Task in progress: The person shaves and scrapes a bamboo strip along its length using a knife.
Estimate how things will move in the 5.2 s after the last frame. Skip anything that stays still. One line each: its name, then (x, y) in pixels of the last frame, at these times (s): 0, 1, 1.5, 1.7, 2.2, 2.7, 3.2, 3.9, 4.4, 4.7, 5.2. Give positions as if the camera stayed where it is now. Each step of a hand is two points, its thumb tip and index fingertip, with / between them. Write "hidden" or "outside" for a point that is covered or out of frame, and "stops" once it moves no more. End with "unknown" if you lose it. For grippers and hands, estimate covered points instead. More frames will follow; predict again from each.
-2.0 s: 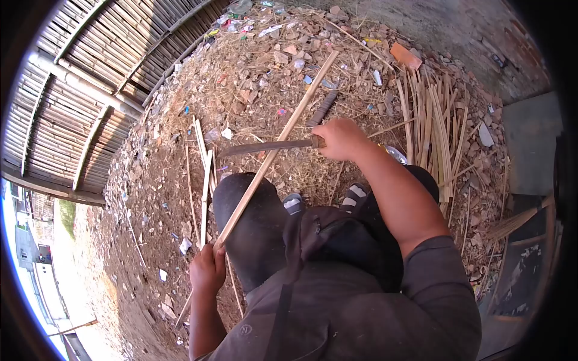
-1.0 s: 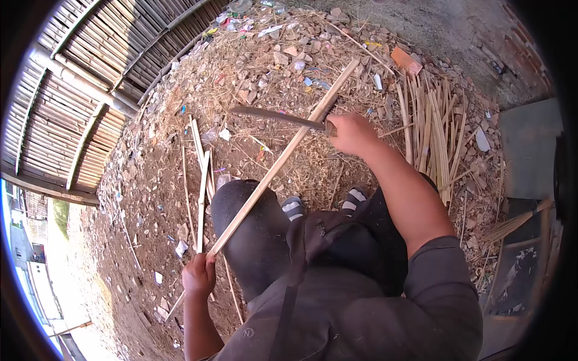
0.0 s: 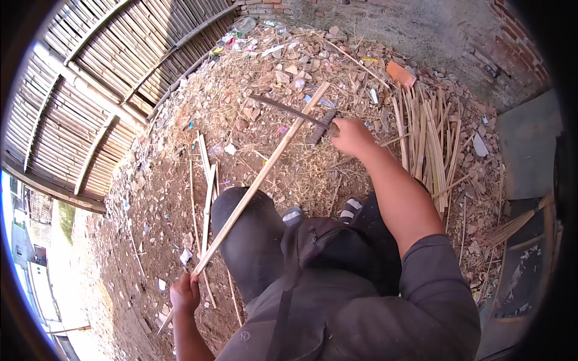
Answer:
long bamboo strip: (253, 189) (253, 204) (256, 193) (258, 191) (229, 205) (190, 161) (235, 61) (397, 41) (398, 49) (335, 61) (259, 178)
long machete knife: (296, 113) (318, 111) (312, 105) (283, 144) (357, 60) (269, 125) (301, 92) (437, 62) (438, 57) (343, 73) (270, 166)
left hand: (195, 276)/(191, 283) (190, 274)/(186, 281) (191, 278)/(187, 285) (193, 278)/(190, 284) (172, 256)/(159, 259) (191, 169)/(175, 163) (260, 78)/(265, 34) (376, 153)/(364, 149) (335, 105)/(325, 108) (252, 162)/(248, 176) (228, 271)/(228, 283)
right hand: (335, 140)/(334, 131) (342, 138)/(342, 131) (345, 134)/(344, 127) (330, 148)/(326, 141) (351, 103)/(358, 105) (310, 163)/(306, 155) (333, 137)/(331, 127) (395, 90)/(401, 94) (411, 89)/(415, 98) (370, 116)/(376, 113) (308, 173)/(313, 165)

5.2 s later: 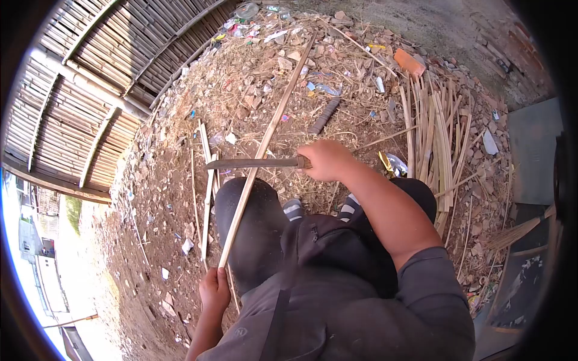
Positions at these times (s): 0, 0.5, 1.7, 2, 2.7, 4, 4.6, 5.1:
long bamboo strip: (253, 173) (260, 182) (254, 182) (258, 187) (256, 187) (250, 181) (250, 177) (254, 185)
long machete knife: (262, 163) (267, 134) (278, 122) (271, 137) (286, 124) (315, 89) (267, 125) (261, 168)
left hand: (221, 268)/(222, 280) (212, 262)/(207, 269) (206, 263)/(201, 272) (210, 264)/(203, 272) (207, 268)/(201, 277) (198, 281)/(191, 284) (216, 253)/(214, 255) (216, 251)/(212, 260)
right hand: (302, 170)/(308, 162) (303, 156)/(309, 148) (320, 146)/(320, 137) (315, 152)/(314, 144) (321, 144)/(321, 137) (340, 125)/(345, 120) (307, 158)/(312, 143) (311, 169)/(311, 157)

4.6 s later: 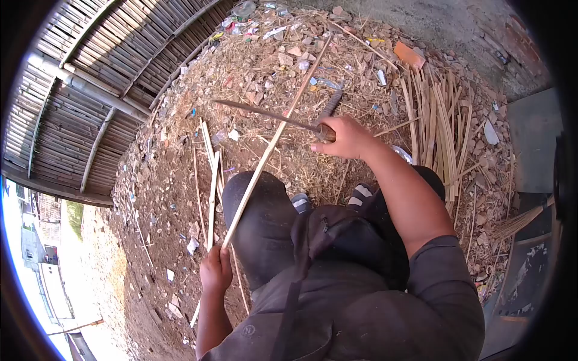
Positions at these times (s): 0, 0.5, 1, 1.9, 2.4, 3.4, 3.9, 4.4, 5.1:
long bamboo strip: (258, 171) (263, 178) (259, 188) (261, 180) (260, 182) (264, 174) (264, 176) (271, 177) (265, 177)
long machete knife: (275, 116) (270, 160) (269, 140) (263, 153) (280, 120) (275, 128) (264, 161) (276, 158) (277, 134)
right hand: (317, 149)/(321, 133) (321, 160)/(321, 148) (316, 156)/(315, 152) (317, 154)/(316, 147) (323, 142)/(322, 135) (325, 147)/(324, 138) (314, 154)/(311, 147) (329, 147)/(325, 140) (331, 146)/(327, 135)

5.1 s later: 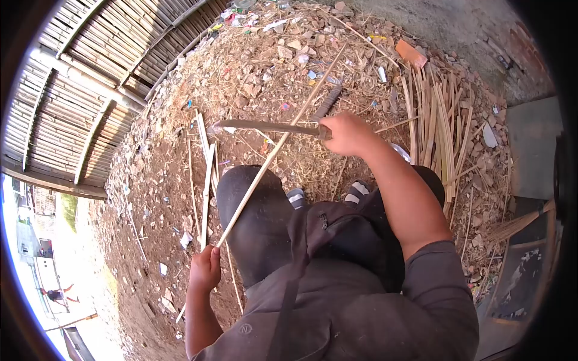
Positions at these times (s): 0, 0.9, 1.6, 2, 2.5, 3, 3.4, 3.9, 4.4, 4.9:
long bamboo strip: (262, 171) (256, 182) (257, 181) (259, 180) (256, 184) (256, 183) (257, 180) (261, 180) stops
long machete knife: (275, 127) (269, 143) (270, 138) (271, 146) (287, 113) (289, 108) (291, 103) (272, 139) (270, 144) (273, 169)
right hand: (331, 141)/(326, 131) (323, 145)/(321, 135) (326, 151)/(322, 142) (327, 151)/(326, 143) (331, 134)/(329, 129) (332, 134)/(332, 128) (335, 129)/(336, 123) (322, 148)/(323, 140) stops

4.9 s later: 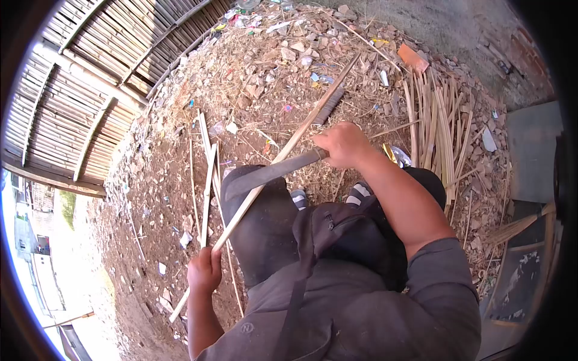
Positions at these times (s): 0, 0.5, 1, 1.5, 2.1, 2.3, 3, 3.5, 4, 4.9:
long bamboo strip: (266, 178) (255, 183) (260, 180) (257, 175) (262, 176) (271, 177) (269, 183) (264, 181) (262, 183) (259, 172)
long machete knife: (278, 169) (288, 116) (279, 144) (285, 110) (281, 124) (272, 142) (270, 158) (287, 108) (295, 104) (289, 101)
left hand: (217, 251)/(211, 257) (211, 263)/(207, 270) (215, 258)/(209, 262) (226, 255)/(220, 261) (226, 249)/(221, 258) (231, 246)/(225, 252) (228, 245)/(221, 252) (229, 246)/(223, 253) (225, 248)/(217, 257) (221, 252)/(224, 260)
right hand: (330, 151)/(327, 142) (333, 138)/(332, 130) (329, 149)/(329, 140) (324, 143)/(331, 133) (321, 147)/(325, 137) (319, 161)/(320, 148) (319, 151)/(319, 145) (327, 142)/(325, 134) (335, 134)/(333, 128) (343, 126)/(345, 108)

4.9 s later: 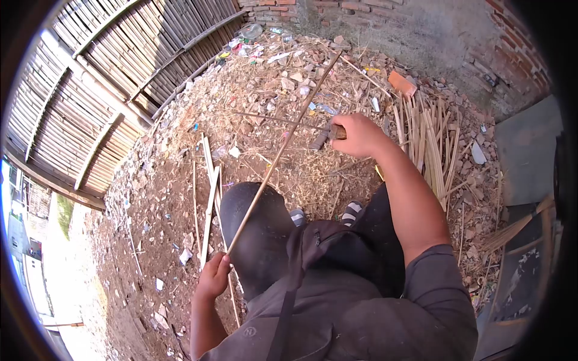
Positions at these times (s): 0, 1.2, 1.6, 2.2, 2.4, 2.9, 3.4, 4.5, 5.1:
long machete knife: (291, 123) (271, 144) (273, 158) (304, 106) (279, 145) (278, 150) (307, 118) (283, 141) (269, 179)
left hand: (226, 257)/(227, 266) (222, 245)/(220, 257) (229, 243)/(226, 255) (223, 248)/(218, 257) (224, 247)/(220, 256) (223, 249)/(219, 259) (222, 248)/(218, 260) (237, 245)/(229, 254) (238, 241)/(230, 248)
right hand: (336, 143)/(338, 128) (318, 151)/(320, 145) (323, 159)/(322, 153) (336, 135)/(335, 128) (326, 154)/(323, 146) (325, 158)/(324, 153) (339, 139)/(341, 136) (325, 155)/(326, 149) (316, 169)/(312, 163)

